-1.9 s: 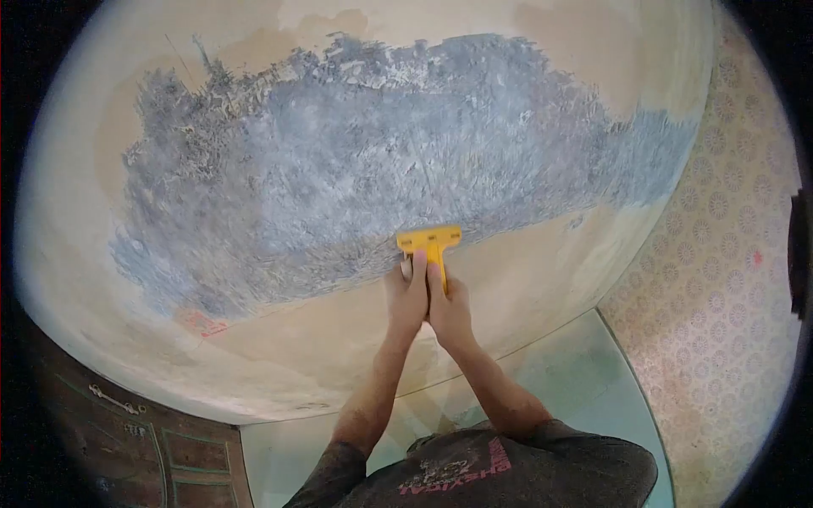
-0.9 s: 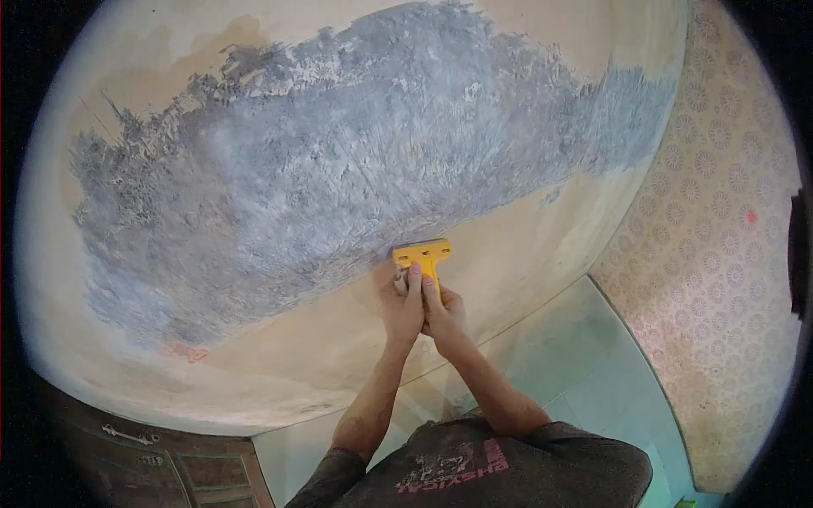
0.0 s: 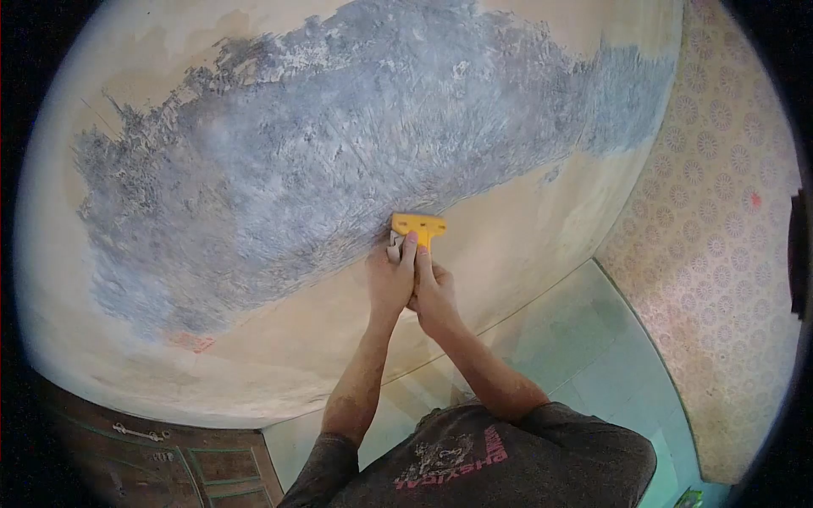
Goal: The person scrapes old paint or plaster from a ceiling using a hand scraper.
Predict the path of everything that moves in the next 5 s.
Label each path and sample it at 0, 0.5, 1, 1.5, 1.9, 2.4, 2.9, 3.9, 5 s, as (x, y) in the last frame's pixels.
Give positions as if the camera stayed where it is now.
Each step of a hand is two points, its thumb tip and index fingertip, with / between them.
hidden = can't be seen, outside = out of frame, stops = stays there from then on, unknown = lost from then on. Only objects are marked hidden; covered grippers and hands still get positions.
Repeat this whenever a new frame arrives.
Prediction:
yellow hand scraper: (420, 230) (443, 215) (451, 218) (409, 247) (387, 233) (351, 249) (348, 252) (331, 255) (365, 245)
small metal putty knife: (394, 249) (413, 234) (424, 235) (386, 275) hidden hidden hidden hidden (364, 279)
left hand: (413, 237)/(409, 251) (435, 224)/(430, 236) (441, 225)/(436, 233) (398, 258)/(409, 270) (370, 254)/(390, 252) (348, 265)/(369, 263) (341, 272)/(366, 274) (333, 275)/(356, 268) (353, 267)/(383, 273)
right hand: (423, 251)/(406, 268) (443, 240)/(425, 256) (456, 236)/(434, 249) (414, 263)/(411, 269) (396, 253)/(405, 244) (353, 267)/(373, 261) (354, 270)/(376, 265) (346, 275)/(361, 263) (373, 266)/(385, 259)

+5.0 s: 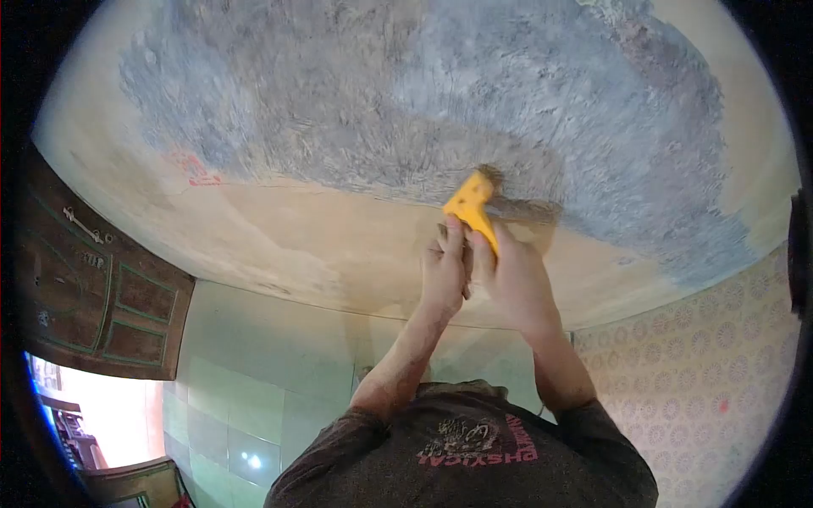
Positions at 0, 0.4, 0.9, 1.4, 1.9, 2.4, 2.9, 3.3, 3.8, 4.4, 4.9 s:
yellow hand scraper: (473, 204) (460, 201) (407, 197) (426, 200) (468, 205) (423, 201) (445, 200) (486, 211) (500, 215) (489, 216) (471, 213)
small metal putty knife: (443, 234) (431, 231) (431, 232) (432, 234) (433, 235) (440, 238) (448, 240) (454, 242) (467, 244) (459, 245) (446, 243)
left hand: (442, 215)/(463, 241) (431, 219)/(451, 227) (390, 209)/(413, 211) (404, 214)/(429, 233) (444, 217)/(459, 237) (412, 214)/(434, 222) (425, 216)/(443, 233) (468, 224)/(479, 244) (478, 228)/(489, 248) (472, 228)/(483, 247) (456, 225)/(470, 244)
right hand: (475, 234)/(482, 233) (462, 233)/(473, 234) (423, 231)/(437, 231) (434, 240)/(443, 238) (468, 236)/(477, 239) (433, 233)/(443, 231) (456, 233)/(466, 235) (495, 241)/(501, 243) (503, 244)/(511, 243) (491, 245)/(496, 240) (484, 240)/(492, 239)

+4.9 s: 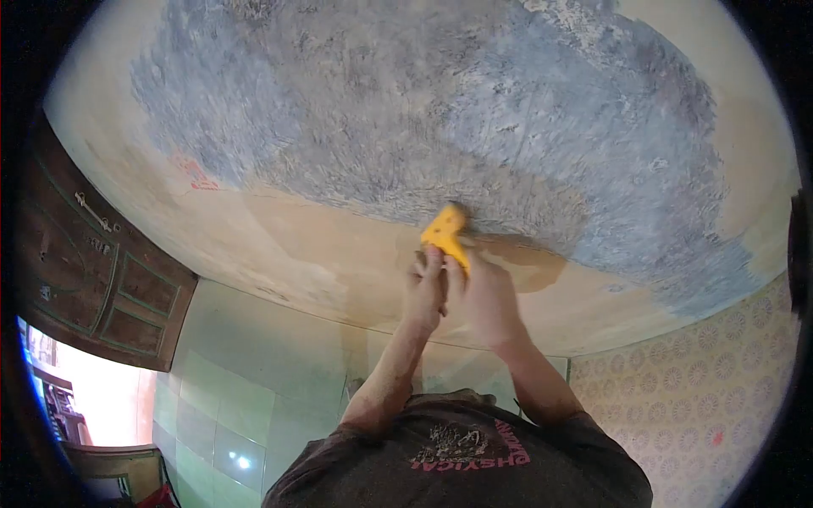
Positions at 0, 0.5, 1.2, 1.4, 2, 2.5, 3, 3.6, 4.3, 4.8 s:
yellow hand scraper: (446, 232) (474, 237) (459, 230) (447, 228) (448, 224) (439, 226) (434, 227) (428, 223) (408, 223) (402, 225)
small metal putty knife: (420, 260) (442, 265) (428, 259) (416, 255) (421, 256) (412, 256) (409, 257) (400, 255) (381, 252) (377, 252)
left hand: (431, 243)/(445, 264) (456, 250)/(467, 271) (441, 244)/(453, 265) (430, 240)/(442, 257) (434, 242)/(448, 266) (423, 239)/(437, 263) (421, 240)/(436, 258) (412, 239)/(425, 257) (398, 236)/(406, 264) (388, 236)/(400, 259)
right hand: (454, 260)/(465, 259) (479, 268)/(488, 267) (464, 263)/(474, 263) (451, 259)/(464, 261) (456, 261)/(469, 262) (445, 261)/(459, 266) (441, 254)/(452, 256) (432, 250)/(449, 259) (406, 252)/(427, 261) (404, 257)/(421, 262)

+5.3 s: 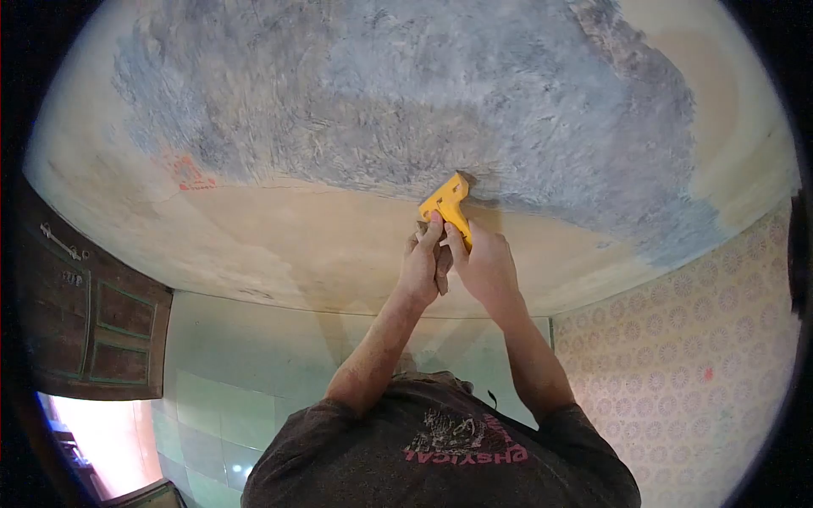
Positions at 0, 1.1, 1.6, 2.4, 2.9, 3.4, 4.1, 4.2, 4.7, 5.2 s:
yellow hand scraper: (447, 203) (426, 204) (460, 208) (442, 200) (436, 198) (432, 196) (465, 200) stops
small metal putty knife: (422, 232) (398, 229) (431, 232) (432, 239) (429, 241) (423, 235) (432, 218) (438, 230) (431, 223) (433, 221)
left hand: (434, 212)/(445, 233) (411, 211)/(419, 237) (441, 212)/(468, 220) (424, 210)/(455, 218) (419, 208)/(451, 218) (413, 206)/(444, 216) (446, 199)/(455, 231) (450, 208)/(458, 238) (447, 202)/(458, 224) (445, 195)/(459, 220)
right hand: (450, 229)/(463, 239) (424, 228)/(429, 225) (468, 241)/(455, 247) (455, 234)/(455, 239) (450, 232)/(453, 235) (446, 229)/(445, 231) (469, 229)/(462, 250) (463, 229)/(454, 250) (457, 230)/(449, 252) (463, 227)/(456, 247)

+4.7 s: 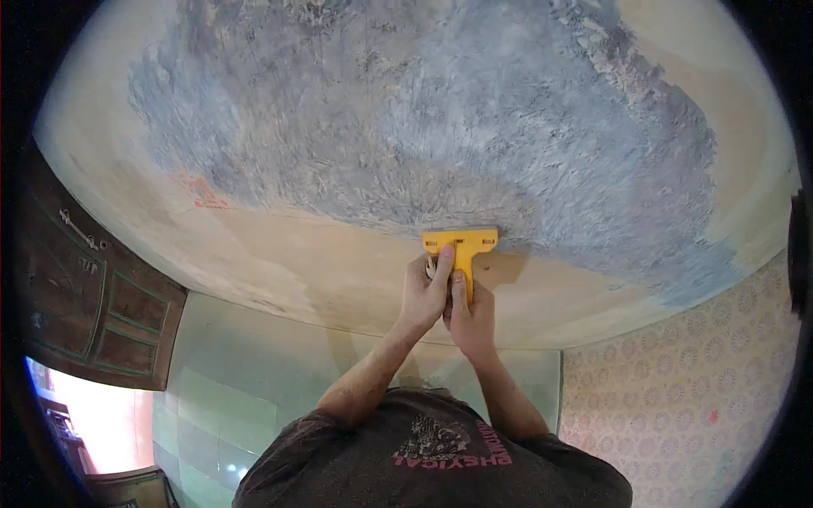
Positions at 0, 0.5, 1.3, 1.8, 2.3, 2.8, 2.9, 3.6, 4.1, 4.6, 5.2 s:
yellow hand scraper: (462, 249) (464, 247) (461, 233) (472, 233) (478, 245) (462, 234) (470, 240) (442, 232) (461, 238) (440, 234) (457, 252)
left hand: (449, 245)/(459, 267) (447, 238)/(461, 264) (442, 237)/(465, 251) (451, 237)/(475, 248) (452, 245)/(473, 262) (443, 245)/(469, 261) (450, 243)/(473, 260) (421, 236)/(450, 248) (436, 241)/(458, 252) (421, 236)/(448, 252) (443, 247)/(454, 267)
right hand: (458, 274)/(448, 295) (463, 271)/(456, 290) (466, 264)/(463, 266) (480, 268)/(478, 260) (477, 283)/(472, 280) (467, 274)/(467, 273) (469, 278)/(469, 276) (448, 269)/(449, 261) (458, 277)/(459, 273) (443, 272)/(446, 268) (449, 281)/(444, 281)

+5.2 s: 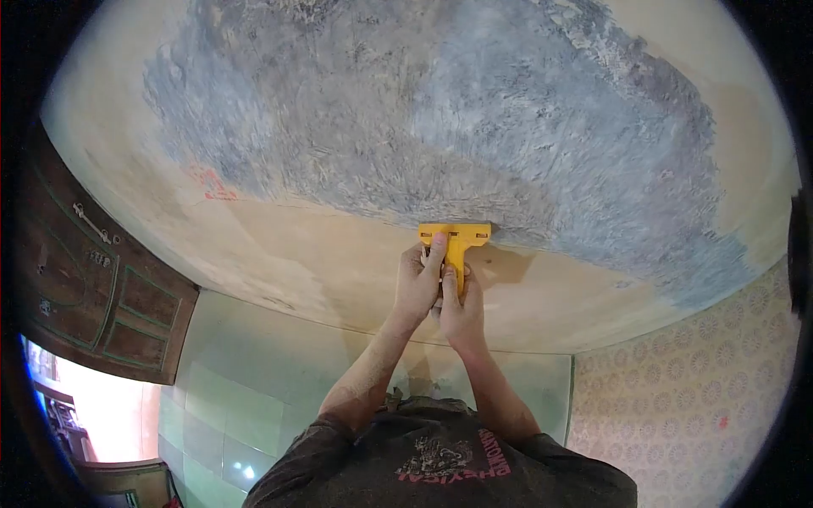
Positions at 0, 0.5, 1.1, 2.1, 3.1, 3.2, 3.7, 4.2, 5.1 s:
yellow hand scraper: (456, 241) (430, 245) (426, 240) (444, 236) (478, 226) (497, 199) (512, 245) (576, 234) (426, 217)
small metal putty knife: (427, 257) (400, 252) (398, 247) (407, 245) (443, 242) (456, 223) (481, 264) (540, 236) (426, 268)
left hand: (440, 235)/(453, 257) (420, 241)/(421, 249) (419, 237)/(415, 239) (433, 234)/(431, 245) (465, 230)/(462, 238) (483, 208)/(477, 222) (502, 251)/(493, 257) (570, 239)/(559, 238) (411, 226)/(447, 244)
right hand: (449, 271)/(444, 272) (426, 266)/(405, 272) (418, 259)/(392, 269) (438, 259)/(411, 274) (474, 242)/(452, 261) (495, 219)/(465, 240) (512, 260)/(486, 285) (573, 251)/(544, 267) (436, 249)/(441, 250)

